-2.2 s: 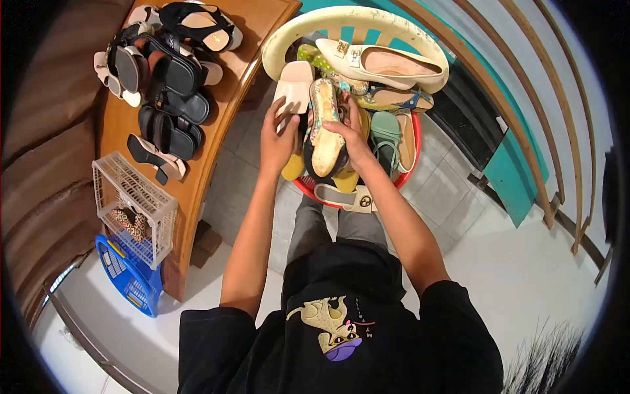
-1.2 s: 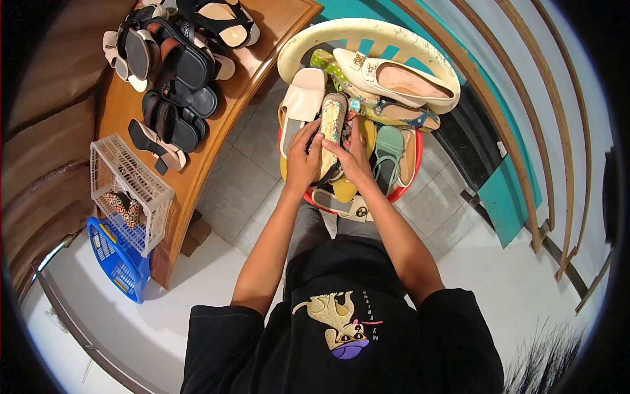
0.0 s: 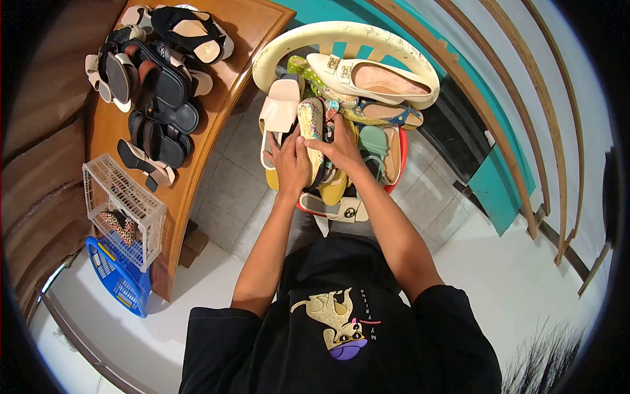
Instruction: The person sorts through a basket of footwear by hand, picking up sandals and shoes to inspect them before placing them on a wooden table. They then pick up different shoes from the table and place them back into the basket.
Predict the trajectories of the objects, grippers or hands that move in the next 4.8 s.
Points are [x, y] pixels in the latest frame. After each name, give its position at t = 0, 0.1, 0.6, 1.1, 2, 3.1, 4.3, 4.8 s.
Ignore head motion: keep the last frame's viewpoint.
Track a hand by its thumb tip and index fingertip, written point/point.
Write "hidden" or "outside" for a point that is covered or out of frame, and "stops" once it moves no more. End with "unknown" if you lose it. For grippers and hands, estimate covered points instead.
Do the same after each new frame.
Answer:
black slide with gold chain: [116, 76] [116, 76] [116, 76] [116, 76] [116, 76] [114, 73] [112, 73] [121, 142]
left hand: [302, 139]/[300, 128] [302, 137]/[300, 126] [304, 134]/[302, 128] [297, 148]/[292, 143] [183, 186]/[185, 176] [114, 98]/[128, 90] [104, 95]/[113, 87] [100, 171]/[120, 148]
right hand: [305, 142]/[330, 116] [306, 140]/[330, 113] [309, 135]/[325, 111] [319, 173]/[347, 139] [203, 192]/[213, 159] [104, 107]/[96, 71] [101, 90]/[111, 59] [109, 181]/[117, 152]

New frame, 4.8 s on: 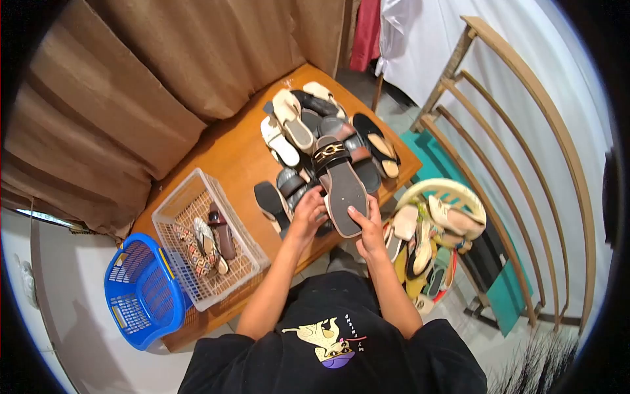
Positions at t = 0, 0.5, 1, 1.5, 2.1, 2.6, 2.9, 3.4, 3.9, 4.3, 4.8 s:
black slide with gold chain: [342, 187] [353, 299] [400, 336] [446, 332] [448, 303] [441, 264] [436, 258] [434, 257] [431, 258] [429, 256] [439, 252]
left hand: [312, 193]/[323, 190] [340, 250]/[371, 251] [414, 297]/[435, 303] [453, 312]/[454, 306] [457, 293]/[447, 278] [438, 288]/[434, 272] [433, 289]/[427, 276] [433, 287]/[426, 277] [418, 271]/[414, 276] [420, 271]/[416, 276] [444, 284]/[439, 281]
right hand: [349, 207]/[358, 193] [357, 328]/[368, 312] [393, 358]/[404, 339] [444, 350]/[448, 336] [449, 316]/[454, 299] [438, 274]/[444, 263] [431, 269]/[439, 257] [428, 268]/[436, 256] [431, 268]/[434, 256] [427, 266]/[430, 259] [432, 264]/[435, 256]

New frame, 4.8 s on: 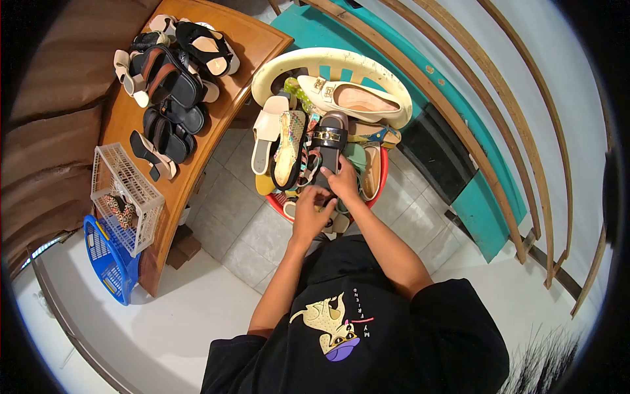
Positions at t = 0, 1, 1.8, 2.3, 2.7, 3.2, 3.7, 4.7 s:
left hand: [335, 202]/[326, 197] [326, 208]/[323, 178] [227, 240]/[220, 225] [183, 240]/[177, 229] [146, 180]/[143, 171] [147, 119]/[140, 107] [153, 121]/[141, 110] [137, 117]/[139, 113]
right hand: [322, 170]/[332, 158] [323, 168]/[334, 157] [242, 234]/[247, 219] [197, 234]/[194, 224] [174, 186]/[178, 173] [168, 164]/[184, 150] [171, 160]/[187, 160] [172, 152]/[182, 157]

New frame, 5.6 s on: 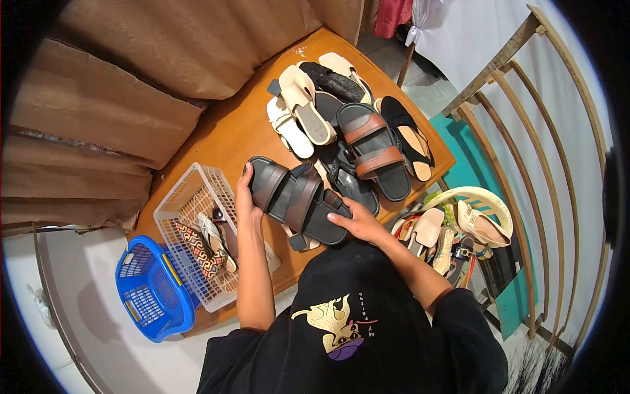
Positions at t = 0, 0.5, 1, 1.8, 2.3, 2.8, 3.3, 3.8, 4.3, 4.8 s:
black sandal with dark brown straps: [297, 200] [308, 198] [332, 243] [375, 335] [411, 359] [432, 357] [461, 320] [464, 278] [456, 275] [457, 272]
left hand: [249, 164]/[260, 166] [272, 188]/[290, 177] [328, 241]/[319, 219] [378, 351]/[381, 328] [421, 356]/[428, 346] [452, 349]/[445, 341] [482, 308]/[472, 296] [472, 311]/[473, 295] [459, 309]/[454, 296] [452, 307]/[450, 293]
right hand: [329, 220]/[331, 201] [339, 223]/[336, 210] [334, 280]/[367, 227] [365, 361]/[398, 349] [401, 381]/[431, 370] [427, 379]/[447, 365] [461, 335]/[476, 325] [460, 291]/[466, 281] [458, 287]/[468, 278] [454, 289]/[468, 279]

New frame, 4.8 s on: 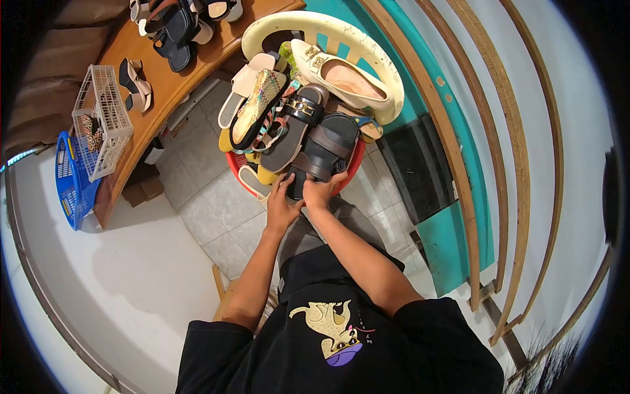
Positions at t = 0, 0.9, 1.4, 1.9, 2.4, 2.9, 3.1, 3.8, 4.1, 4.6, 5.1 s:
left hand: [304, 201]/[293, 175] [307, 203]/[303, 174] [305, 200]/[304, 172] [300, 206]/[290, 180] [197, 212]/[185, 194] [154, 220]/[151, 212] [152, 210]/[149, 202] [150, 172]/[149, 164] [144, 110]/[146, 102] [168, 40]/[170, 40] [174, 48]/[166, 44]
right hand: [309, 174]/[342, 168] [320, 182]/[314, 154] [319, 179]/[314, 151] [306, 191]/[310, 161] [217, 229]/[213, 213] [173, 243]/[166, 232] [173, 236]/[168, 226] [161, 184]/[159, 174] [150, 134]/[153, 123] [167, 73]/[172, 50] [172, 73]/[177, 49]

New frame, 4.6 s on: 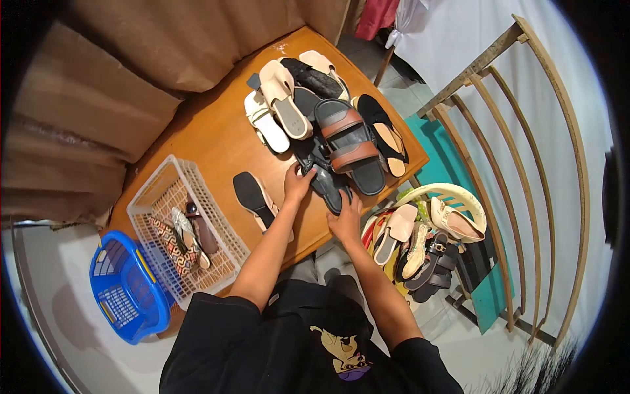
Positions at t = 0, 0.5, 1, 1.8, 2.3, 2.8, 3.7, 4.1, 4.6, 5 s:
black flip-flop: [322, 177] [317, 174] [312, 189] [320, 198] stops
black sandal with tan-brown straps: [349, 147] [349, 147] [349, 147] [342, 148] [352, 140] [356, 136] [360, 168] [377, 224] [424, 249] [448, 221]
left hand: [313, 168]/[300, 162] [315, 177]/[293, 164] [311, 194]/[288, 180] [295, 133]/[271, 118] [310, 124]/[283, 108] [296, 119]/[277, 111] [328, 168]/[319, 156] [380, 203]/[386, 207] [423, 227]/[429, 229] [431, 212]/[431, 209]
right hand: [331, 213]/[342, 192] [332, 212]/[343, 189] [324, 226]/[337, 204] [340, 189]/[357, 157] [355, 179]/[368, 142] [361, 176]/[377, 140] [362, 214]/[392, 183] [371, 269]/[409, 241] [440, 285]/[447, 279] [484, 240]/[481, 238]

